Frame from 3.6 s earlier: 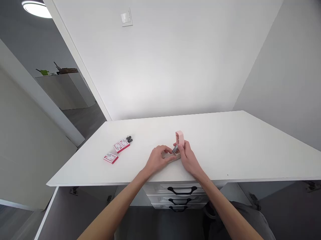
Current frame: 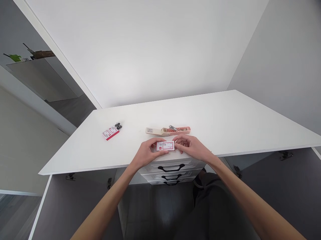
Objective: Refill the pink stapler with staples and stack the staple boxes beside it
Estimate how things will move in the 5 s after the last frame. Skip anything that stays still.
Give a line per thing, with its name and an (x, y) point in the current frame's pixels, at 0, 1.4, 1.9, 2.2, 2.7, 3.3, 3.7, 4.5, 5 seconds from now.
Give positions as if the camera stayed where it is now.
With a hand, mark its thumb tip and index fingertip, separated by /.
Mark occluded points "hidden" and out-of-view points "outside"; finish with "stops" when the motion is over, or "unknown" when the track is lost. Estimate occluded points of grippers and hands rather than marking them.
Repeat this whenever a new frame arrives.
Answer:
red and white staple box: (166, 146) (169, 142) (169, 139) (171, 138) (170, 142) (170, 147) (164, 145) (108, 144) (107, 145)
left hand: (168, 152)/(166, 143) (162, 145)/(162, 139) (161, 144)/(162, 138) (160, 142)/(161, 137) (162, 144)/(163, 143) (168, 155)/(164, 151) (157, 147)/(157, 149) (104, 146)/(101, 146) (149, 144)/(151, 130)
right hand: (174, 144)/(173, 143) (176, 142)/(172, 138) (177, 140)/(174, 137) (178, 139)/(175, 135) (176, 143)/(173, 139) (175, 146)/(170, 141) (175, 145)/(170, 140) (175, 144)/(173, 144) (171, 145)/(169, 142)

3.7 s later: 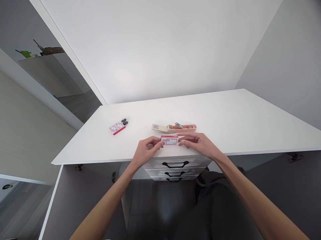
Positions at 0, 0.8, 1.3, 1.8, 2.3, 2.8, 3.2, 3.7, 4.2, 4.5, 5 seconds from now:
red and white staple box: (170, 140) (115, 138) stops
small metal staple strip: (167, 138) (167, 138) (167, 138) (167, 138) (167, 139) (169, 136) (178, 123) (174, 122) (173, 124) (172, 124) hidden
left hand: (163, 142)/(163, 144) (111, 140)/(108, 139) (155, 140)/(158, 126) (156, 139)/(159, 127) (156, 139)/(160, 128) (157, 140)/(160, 130) stops
right hand: (181, 141)/(176, 135) (181, 140)/(179, 140) (177, 141)/(175, 138) (168, 139)/(167, 139) (168, 140)/(166, 139) (170, 136)/(169, 136) (176, 125)/(177, 123) (176, 121)/(175, 124) (175, 122)/(175, 126) (175, 122)/(175, 127) (175, 126)/(176, 123)

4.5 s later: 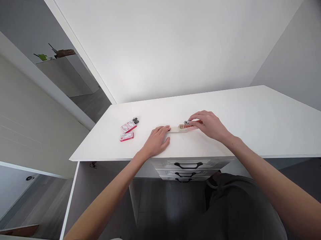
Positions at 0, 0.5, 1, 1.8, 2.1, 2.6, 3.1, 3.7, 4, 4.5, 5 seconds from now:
pink stapler: (184, 127) (184, 128) (188, 127) (176, 128) (170, 130) (169, 131) (188, 130) (191, 128) stops
red and white staple box: (127, 136) (127, 136) (127, 136) (127, 136) (127, 136) (127, 136) (127, 136) (131, 135) (156, 139) (174, 134) (181, 137)
left hand: (169, 138)/(172, 129) (169, 138)/(173, 130) (168, 138)/(172, 130) (170, 137)/(168, 127) (171, 138)/(165, 126) (171, 139)/(165, 125) (154, 135)/(150, 126) (134, 139)/(124, 134) (155, 148)/(150, 133) (175, 139)/(177, 132) (179, 143)/(175, 130)
right hand: (190, 120)/(189, 125) (191, 125)/(190, 121) (200, 124)/(203, 119) (176, 123)/(174, 117) (168, 127)/(167, 125) (172, 133)/(172, 129) (193, 133)/(194, 131) (199, 129)/(197, 131) stops

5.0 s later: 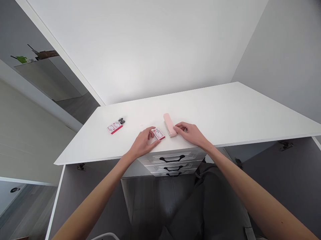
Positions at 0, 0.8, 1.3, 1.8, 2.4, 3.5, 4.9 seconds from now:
red and white staple box: (115, 127) (115, 127) (115, 127) (144, 127) (158, 128) (164, 127) (163, 128)
left hand: (160, 141)/(157, 129) (140, 129)/(138, 123) (120, 129)/(110, 121) (147, 133)/(141, 116) (162, 135)/(159, 116) (162, 136)/(156, 118) (125, 130)/(124, 116)

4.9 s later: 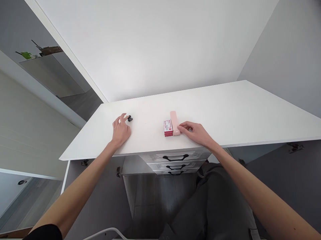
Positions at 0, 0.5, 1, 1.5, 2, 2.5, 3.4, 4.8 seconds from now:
black binder clips: (129, 118) (164, 120) (167, 118) stops
left hand: (128, 128)/(127, 113) (155, 128)/(163, 112) (156, 127)/(160, 111) (120, 127)/(121, 122) (119, 127)/(121, 122) (120, 127)/(121, 121) (119, 125)/(119, 120) (120, 125)/(120, 119)
right hand: (179, 128)/(178, 129) (179, 127)/(178, 129) (179, 127)/(178, 129) (164, 127)/(160, 125) (139, 128)/(145, 120) (150, 125)/(157, 117) (185, 113)/(189, 106) (198, 107)/(201, 103)

